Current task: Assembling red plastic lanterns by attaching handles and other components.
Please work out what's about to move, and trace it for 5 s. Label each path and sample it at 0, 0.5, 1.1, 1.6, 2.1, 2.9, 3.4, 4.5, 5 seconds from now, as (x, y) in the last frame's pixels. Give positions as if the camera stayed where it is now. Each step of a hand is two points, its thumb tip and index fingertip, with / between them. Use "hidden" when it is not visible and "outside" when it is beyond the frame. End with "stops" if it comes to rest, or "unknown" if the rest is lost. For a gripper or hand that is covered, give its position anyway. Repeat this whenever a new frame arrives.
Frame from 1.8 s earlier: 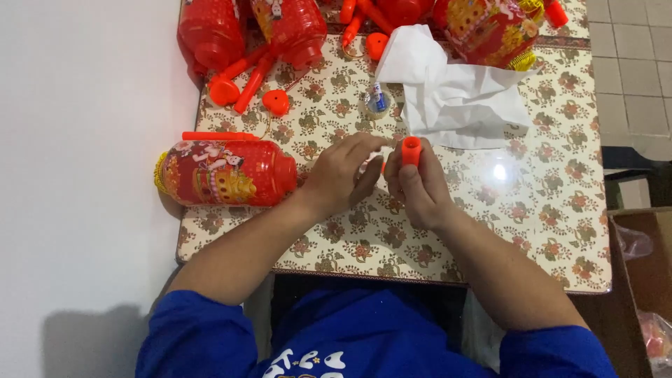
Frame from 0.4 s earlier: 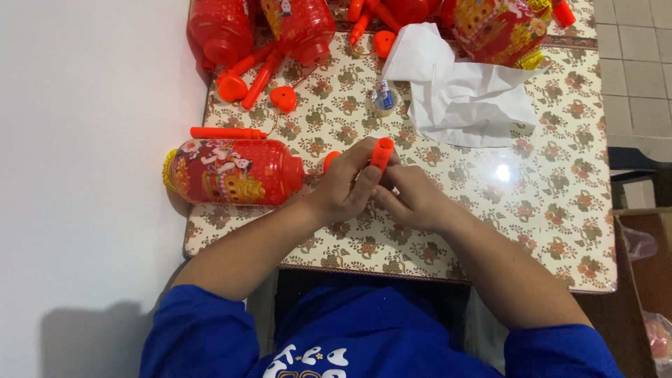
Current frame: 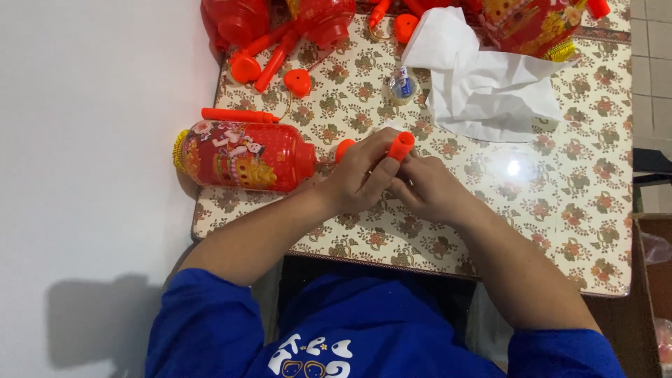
red plastic handle tube: (396, 153) (392, 157) (394, 156) (393, 155) (393, 155) (394, 154) (394, 155) (404, 155) (413, 151)
left hand: (394, 158)/(409, 160) (392, 161)/(406, 166) (396, 163)/(404, 164) (396, 162)/(402, 164) (395, 161)/(404, 164) (395, 161)/(404, 165) (395, 162)/(404, 164) (405, 169)/(421, 152) (395, 165)/(398, 155)
right hand: (385, 176)/(387, 178) (381, 177)/(387, 181) (381, 175)/(386, 182) (380, 177)/(386, 182) (382, 174)/(387, 180) (382, 173)/(388, 178) (384, 173)/(387, 178) (396, 170)/(388, 156) (404, 165)/(400, 147)

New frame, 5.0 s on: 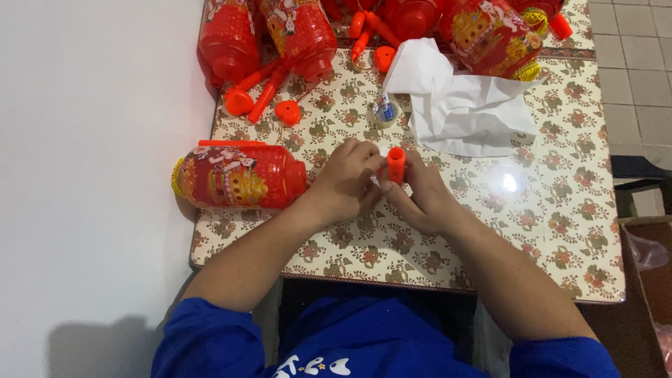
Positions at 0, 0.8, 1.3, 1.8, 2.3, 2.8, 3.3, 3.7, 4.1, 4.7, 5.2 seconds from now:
small red handle tip cap: hidden hidden (372, 146) (371, 148) (368, 152) (366, 156) (365, 155) (367, 155) (373, 155) (379, 159) (382, 158)
left hand: (382, 183)/(384, 174) (374, 162)/(382, 151) (371, 152)/(373, 134) (370, 155)/(376, 136) (376, 158)/(379, 137) (377, 157)/(377, 148) (381, 156)/(376, 151) (385, 158)/(380, 150) (385, 162)/(387, 148) (381, 158)/(387, 150) (382, 162)/(391, 152)
right hand: (388, 183)/(384, 166) (393, 170)/(382, 157) (390, 167)/(380, 157) (392, 165)/(384, 155) (382, 167)/(377, 152) (378, 170)/(378, 153) (383, 167)/(381, 147) (384, 166)/(383, 146) (387, 165)/(385, 149) (388, 170)/(395, 151) (393, 166)/(394, 155)

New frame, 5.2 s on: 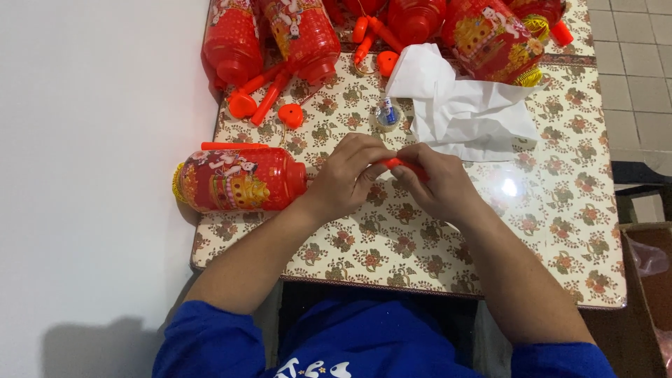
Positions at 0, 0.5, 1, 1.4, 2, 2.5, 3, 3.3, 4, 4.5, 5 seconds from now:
red plastic handle tube: (411, 168) (410, 162) (414, 163) (408, 164) (402, 181) (404, 171) (408, 190) (410, 204) (391, 197) (378, 180) (345, 178)
small red handle tip cap: (385, 162) (376, 158) (380, 159) (381, 160) hidden hidden hidden hidden hidden hidden (379, 180)
left hand: (386, 165)/(395, 156) (389, 167)/(391, 147) (389, 167)/(391, 150) (391, 166)/(394, 151) (394, 170)/(395, 197) (396, 195)/(390, 197) (395, 208)/(381, 203) (390, 195)/(386, 198) (387, 196)/(387, 197) (396, 177)/(406, 165) (353, 165)/(343, 139)
right hand: (396, 169)/(397, 159) (393, 166)/(397, 150) (397, 170)/(409, 153) (407, 159)/(395, 154) (420, 183)/(386, 146) (429, 163)/(369, 177) (435, 182)/(377, 202) (416, 222)/(377, 192) (386, 208)/(377, 185) (361, 203)/(366, 184) (354, 192)/(344, 171)

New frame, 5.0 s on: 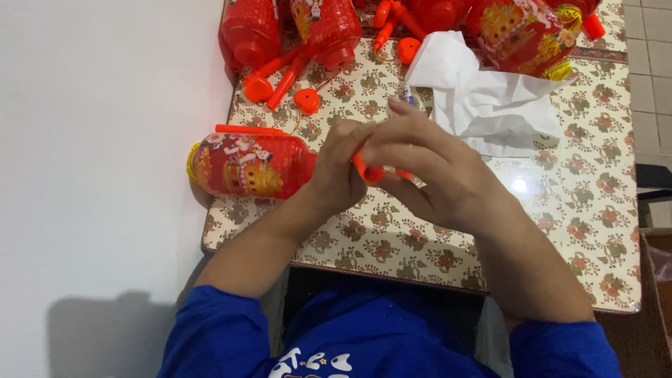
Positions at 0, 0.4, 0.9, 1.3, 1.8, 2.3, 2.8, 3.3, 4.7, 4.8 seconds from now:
red plastic handle tube: (366, 166) (363, 159) (365, 166) (368, 163) (368, 160) (388, 169) (423, 163) (435, 150) (434, 167) (433, 166)
small red handle tip cap: (404, 173) (404, 173) (404, 173) (404, 173) (404, 173) (404, 173) (409, 172) (384, 134) (398, 157) (397, 156)
round red lantern lid: hidden hidden hidden hidden hidden hidden hidden (358, 147) (366, 170) (366, 170)
left hand: (373, 154)/(366, 126) (367, 150)/(370, 137) (373, 148)/(371, 140) (375, 145)/(373, 139) (371, 145)/(376, 137) (391, 160)/(399, 143) (403, 191)/(401, 183) (391, 152)/(384, 124) (406, 176)/(408, 156) (407, 175)/(408, 155)
right hand: (376, 181)/(368, 158) (387, 172)/(376, 168) (402, 177)/(392, 173) (400, 171)/(385, 171) (399, 169)/(383, 167) (381, 180)/(376, 155) (422, 173)/(413, 149) (418, 164)/(424, 124) (413, 171)/(424, 157) (410, 171)/(421, 157)

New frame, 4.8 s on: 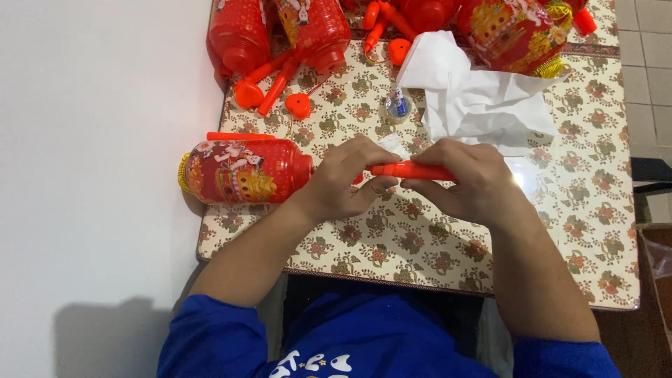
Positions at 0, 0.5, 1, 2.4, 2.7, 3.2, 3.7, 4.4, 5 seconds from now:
red plastic handle tube: (425, 171) (425, 175) (423, 172) (424, 171) (424, 169) (424, 164) (417, 153) (418, 151) (415, 172)
small red handle tip cap: (382, 169) (382, 172) (380, 172) (383, 169) (382, 169) (379, 159) (362, 153) (372, 149) (390, 179)
round red lantern lid: (357, 177) (356, 181) (356, 179) (358, 179) (357, 179) (354, 173) (345, 162) (352, 163) hidden
left hand: (399, 181)/(399, 161) (400, 183)/(400, 165) (399, 177)/(399, 164) (398, 175)/(401, 160) (397, 175)/(399, 161) (390, 168)/(393, 144) (369, 157)/(368, 151) (387, 161)/(381, 142) (389, 165)/(389, 159)
right hand: (402, 176)/(413, 162) (404, 175)/(407, 164) (396, 181)/(402, 157) (399, 177)/(407, 153) (396, 181)/(406, 153) (402, 166)/(409, 149) (414, 156)/(416, 137) (410, 159)/(413, 141) (408, 186)/(406, 169)

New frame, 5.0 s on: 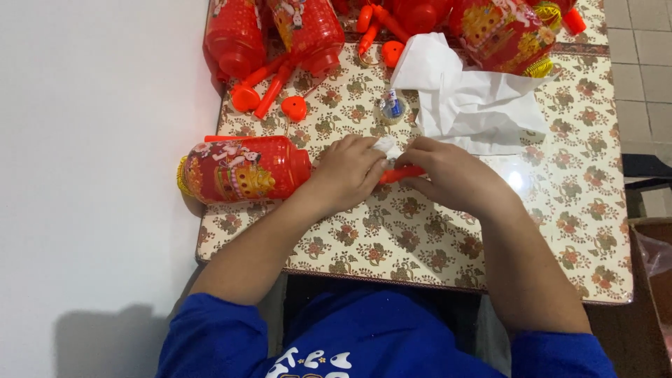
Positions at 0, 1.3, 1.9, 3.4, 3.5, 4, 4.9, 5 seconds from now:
red plastic handle tube: (408, 171) (408, 147) (413, 153) (423, 154) (423, 154) (426, 154) (418, 155) (419, 154)
small red handle tip cap: (383, 177) (377, 131) (383, 148) (382, 146) (383, 147) (381, 148) stops
small white tissue wad: (386, 149) (354, 131) (378, 141) (368, 139) (370, 139) (365, 140) (360, 143) (367, 142)
left hand: (384, 165)/(384, 159) (355, 136)/(349, 121) (374, 146)/(384, 132) (369, 146)/(366, 145) (369, 147)/(367, 144) (364, 143)/(363, 146) (356, 139)/(362, 140) (361, 143)/(368, 136)
right hand: (402, 184)/(400, 169) (398, 141)/(390, 127) (398, 154)/(390, 140) (404, 156)/(398, 140) (403, 157)/(397, 142) (412, 156)/(405, 143) (403, 156)/(398, 142) (401, 156)/(395, 141)

